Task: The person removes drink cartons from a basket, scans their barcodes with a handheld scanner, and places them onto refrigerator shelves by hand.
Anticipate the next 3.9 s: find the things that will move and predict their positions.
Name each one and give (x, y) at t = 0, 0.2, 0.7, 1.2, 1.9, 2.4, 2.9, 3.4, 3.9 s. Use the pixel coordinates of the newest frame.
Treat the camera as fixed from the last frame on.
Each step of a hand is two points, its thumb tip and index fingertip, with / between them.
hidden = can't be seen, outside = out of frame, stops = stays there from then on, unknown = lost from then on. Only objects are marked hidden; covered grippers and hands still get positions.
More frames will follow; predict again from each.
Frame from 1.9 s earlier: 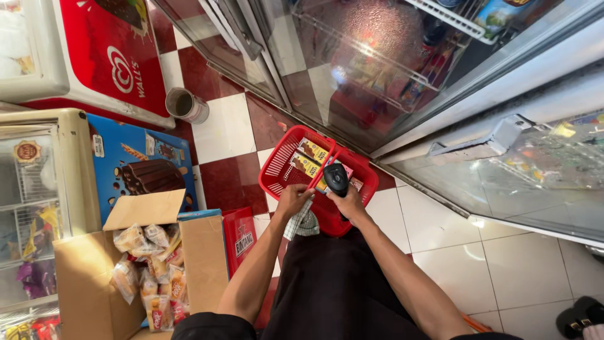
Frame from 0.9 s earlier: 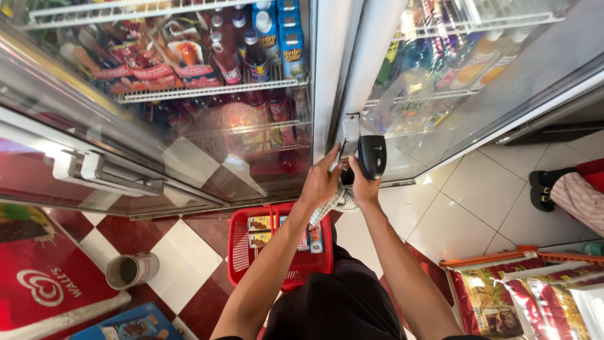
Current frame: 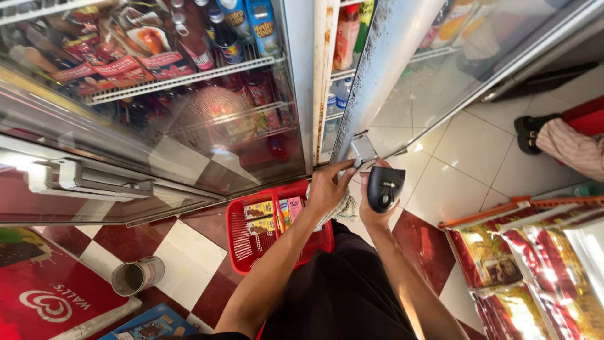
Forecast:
black barcode scanner: (384, 188) (380, 203) (377, 219) (412, 240) (341, 231) (348, 216) (334, 225) (326, 225) (313, 219)
checkered cloth: (342, 206) (340, 210) (343, 221) (371, 256) (333, 266) (328, 235) (315, 232) (317, 242) (332, 241)
glass refrigerator door: (444, 66) (451, 86) (466, 108) (558, 166) (485, 194) stops
left hand: (353, 173)/(351, 162) (348, 162)/(338, 138) (362, 176)/(366, 166) (405, 232)/(422, 222) (320, 223)/(326, 223) (321, 240)/(317, 237) (314, 248)/(314, 241) (314, 239)/(303, 236) (305, 229)/(293, 221)
right hand: (364, 179)/(376, 164) (362, 192)/(379, 175) (362, 210)/(373, 196) (394, 231)/(409, 225) (331, 246)/(331, 238) (338, 227)/(342, 226) (331, 232)/(336, 225) (321, 233)/(327, 227) (306, 228)/(316, 226)

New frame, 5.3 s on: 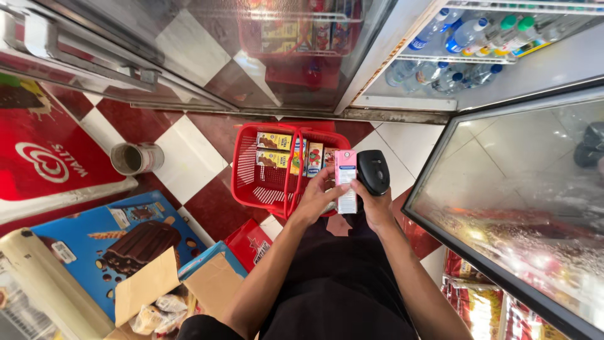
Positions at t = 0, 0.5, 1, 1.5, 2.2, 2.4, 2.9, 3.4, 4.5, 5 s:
black barcode scanner: (373, 172) (414, 185) (427, 191) (415, 225) (531, 168) (583, 123) outside outside outside outside
pink Ultra Milk carton: (345, 181) (362, 181) (377, 173) (395, 152) (481, 140) (545, 99) outside outside outside outside
left hand: (345, 188)/(342, 172) (348, 177)/(360, 165) (373, 177)/(376, 156) (404, 165)/(402, 132) (480, 154)/(478, 117) (528, 103)/(537, 85) outside outside outside outside
right hand: (352, 182)/(356, 170) (386, 193)/(400, 172) (396, 201)/(404, 184) (393, 237)/(398, 235) (496, 174)/(505, 157) (546, 132)/(548, 113) outside outside outside outside

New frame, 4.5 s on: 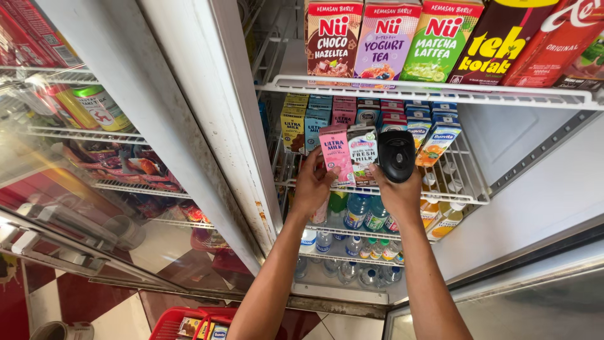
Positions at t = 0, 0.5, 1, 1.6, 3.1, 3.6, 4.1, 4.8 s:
red shopping basket: (193, 326) (193, 326) (193, 326) (193, 326) (193, 326) (193, 326) (201, 339) (174, 339)
black barcode scanner: (396, 155) (394, 163) (389, 167) (388, 161) outside outside outside outside
pink Ultra Milk carton: (337, 156) (340, 153) (341, 148) (344, 137) hidden hidden hidden hidden
white Fresh Milk carton: (363, 156) (366, 159) (365, 152) (369, 143) hidden hidden hidden hidden
left hand: (338, 169)/(327, 146) (338, 166)/(333, 146) (337, 159)/(330, 142) (336, 153)/(329, 153) outside outside outside/(214, 337) outside
right hand: (372, 166)/(384, 159) (369, 173)/(377, 169) (364, 174)/(374, 164) (366, 169)/(375, 157) outside outside outside outside

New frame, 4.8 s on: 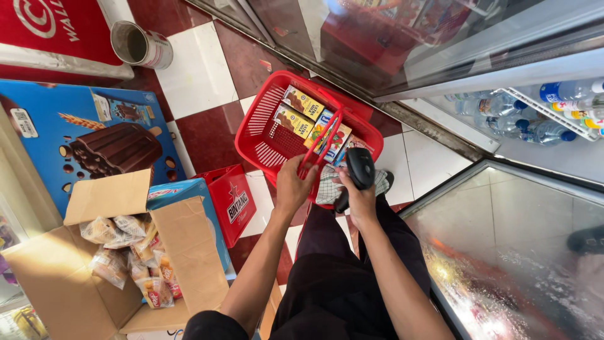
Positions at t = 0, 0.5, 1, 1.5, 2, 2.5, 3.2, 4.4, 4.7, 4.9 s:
black barcode scanner: (360, 168) (378, 176) (351, 170) (362, 171) (411, 193) (503, 262) (553, 320) (557, 338) outside (500, 327)
Buavita mango juice carton: (321, 130) (321, 130) (321, 130) (331, 135) (372, 184) (435, 218) (493, 207) (510, 224) (535, 219) (535, 221)
left hand: (319, 166)/(304, 149) (321, 170)/(312, 150) (327, 156)/(315, 139) (333, 151)/(318, 142) (364, 213)/(365, 177) (441, 232)/(450, 219) (521, 240)/(526, 221) (542, 268)/(545, 246) (554, 259)/(566, 219) (556, 260)/(570, 223)
right hand: (342, 173)/(344, 169) (361, 182)/(371, 177) (337, 175)/(339, 176) (346, 175)/(347, 175) (379, 200)/(389, 186) (450, 261)/(473, 240) (512, 317)/(511, 305) (518, 325)/(521, 314) outside/(466, 337) (462, 329)/(459, 330)

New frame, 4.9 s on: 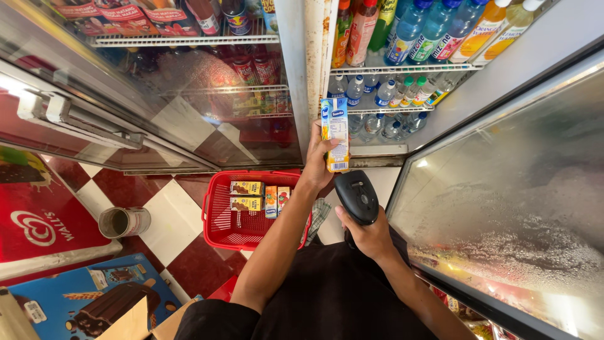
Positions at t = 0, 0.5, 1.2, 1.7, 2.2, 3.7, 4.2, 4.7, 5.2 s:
black barcode scanner: (357, 196) (400, 136) (454, 59) (511, 31) outside outside (470, 27) (347, 171) (313, 211)
checkered cloth: (318, 214) (318, 214) (318, 214) (318, 214) (318, 214) (318, 214) (318, 214) (318, 214) (305, 234)
Buavita mango juice carton: (335, 135) (358, 124) (417, 45) outside outside outside outside hidden hidden
left hand: (337, 141)/(333, 123) (353, 120)/(364, 110) (403, 38)/(414, 31) (471, 1)/outside outside outside outside (307, 183)/(308, 183) (292, 226)/(288, 223)
right hand: (339, 212)/(343, 216) (375, 144)/(381, 132) (420, 68)/(431, 53) (463, 34)/(477, 30) outside outside (447, 30)/(449, 22) (335, 180)/(334, 180) (304, 222)/(306, 221)

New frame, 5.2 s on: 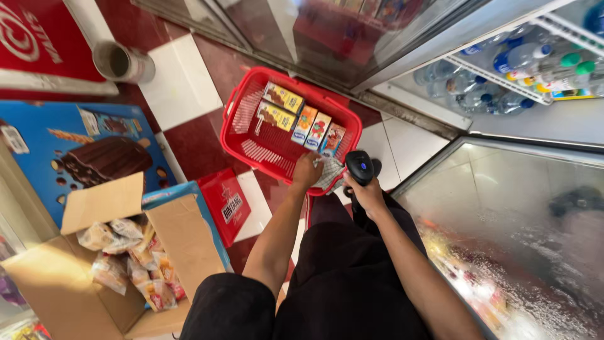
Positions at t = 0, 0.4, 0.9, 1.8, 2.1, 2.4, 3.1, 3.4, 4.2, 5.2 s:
black barcode scanner: (360, 168) (351, 163) (355, 156) (365, 143) (384, 140) (423, 148) (496, 199) (562, 236) (502, 263) outside
checkered cloth: (328, 172) (345, 166) stops
Frisian Flag chocolate milk carton: (332, 139) (332, 139) (339, 132) (332, 130) (342, 142) (372, 162) (473, 210) (543, 219) outside outside
left hand: (322, 162)/(319, 156) (332, 154)/(325, 145) (338, 149)/(323, 146) (329, 153)/(328, 137) (330, 159)/(326, 141) (363, 183)/(356, 154) (440, 209)/(467, 213) (495, 220)/(517, 184) (564, 210)/(589, 172) outside
right hand: (345, 176)/(345, 173) (338, 169)/(339, 166) (342, 162)/(342, 159) (348, 148)/(349, 144) (362, 143)/(366, 137) (390, 152)/(408, 139) (480, 211)/(472, 187) (504, 237)/(537, 207) (464, 266)/(463, 261) outside

